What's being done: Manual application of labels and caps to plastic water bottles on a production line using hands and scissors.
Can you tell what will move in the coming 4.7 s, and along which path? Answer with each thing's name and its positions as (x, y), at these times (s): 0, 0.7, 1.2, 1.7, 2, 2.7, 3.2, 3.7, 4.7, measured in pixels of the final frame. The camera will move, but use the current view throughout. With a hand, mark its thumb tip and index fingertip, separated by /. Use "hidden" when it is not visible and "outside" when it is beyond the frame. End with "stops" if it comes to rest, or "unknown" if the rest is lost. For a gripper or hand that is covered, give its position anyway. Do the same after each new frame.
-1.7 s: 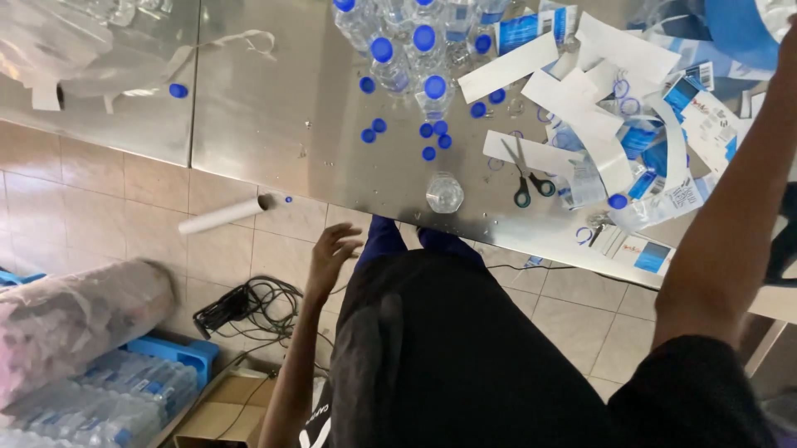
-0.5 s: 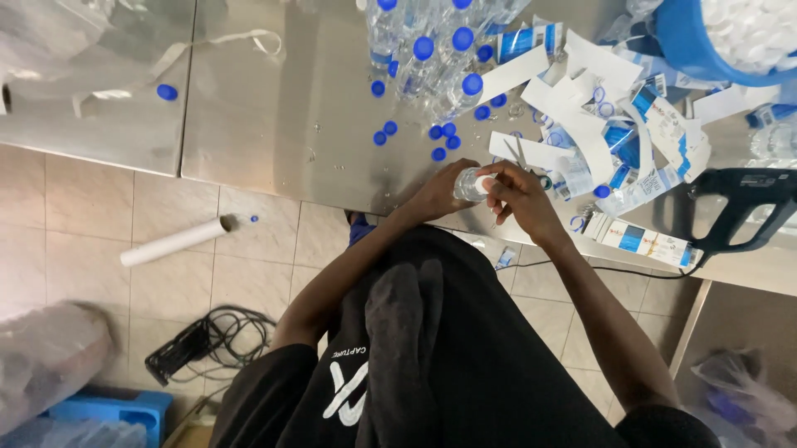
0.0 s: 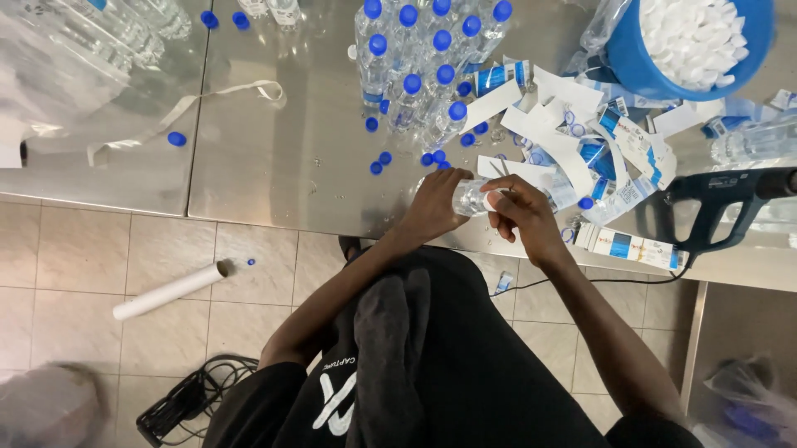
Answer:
clear plastic water bottle: (463, 197) (431, 225) (403, 192) (396, 212) (411, 226) (406, 198) (378, 265) (400, 198) (374, 183)
white bottle cap: (494, 199) (467, 230) (455, 219) (429, 217) (428, 221) (443, 213) hidden hidden (375, 180)
long white strip of round stickers: (187, 105) (187, 105) (187, 105) (187, 105) (187, 105) (187, 105) (187, 105) (187, 105) (215, 104)
left hand: (466, 215)/(473, 178) (422, 249)/(445, 202) (403, 205)/(416, 178) (401, 234)/(412, 191) (399, 257)/(418, 211) (408, 203)/(421, 190) (363, 288)/(378, 272) (410, 195)/(412, 176) (130, 124)/(140, 131)
right hand: (493, 195)/(482, 189) (466, 245)/(481, 221) (465, 196)/(479, 242) (442, 227)/(443, 202) (440, 235)/(447, 204) (461, 203)/(465, 234) (416, 268)/(438, 252) (429, 185)/(444, 213) (362, 195)/(385, 159)

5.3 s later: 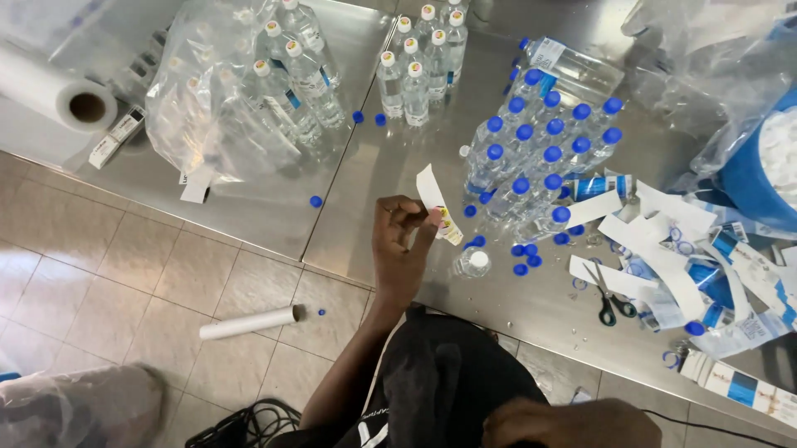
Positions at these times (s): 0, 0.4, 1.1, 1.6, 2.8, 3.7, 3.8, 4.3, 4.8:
long white strip of round stickers: (440, 212) (536, 239) (619, 287) (620, 289) (619, 310) (599, 310) (597, 309) (474, 282) (451, 241)
small round yellow and pink sticker: hidden (533, 240) (612, 289) (613, 291) (617, 310) (599, 306) (596, 306) (527, 271) (487, 262)
left hand: (440, 216)/(417, 210) (535, 257)/(527, 223) (605, 304)/(604, 262) (616, 297)/(608, 264) (615, 309)/(606, 273) (594, 307)/(584, 271) (591, 307)/(581, 270) (464, 271)/(462, 256) (467, 261)/(461, 245)

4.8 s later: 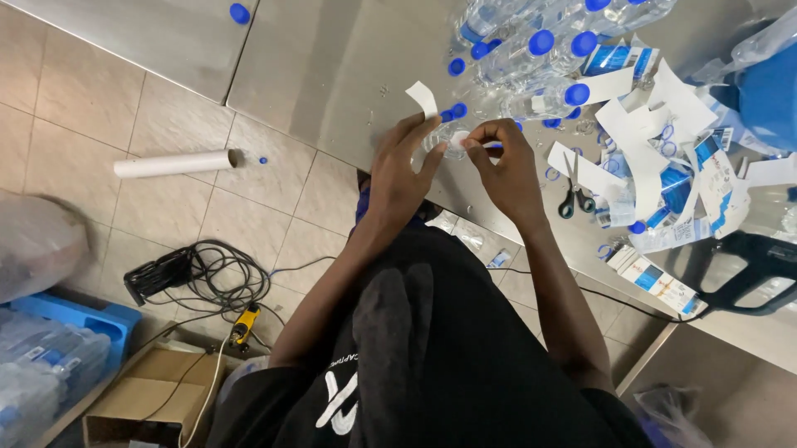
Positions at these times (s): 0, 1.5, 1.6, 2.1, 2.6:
long white strip of round stickers: (426, 109) (389, 123) (381, 118) (217, 24) outside
left hand: (441, 141)/(437, 117) (403, 130)/(404, 101) (393, 125)/(395, 95) (186, 11)/outside outside
right hand: (469, 139)/(473, 140) (459, 141)/(461, 129) (461, 141)/(462, 131) (472, 137)/(460, 127) (496, 176)/(485, 167)

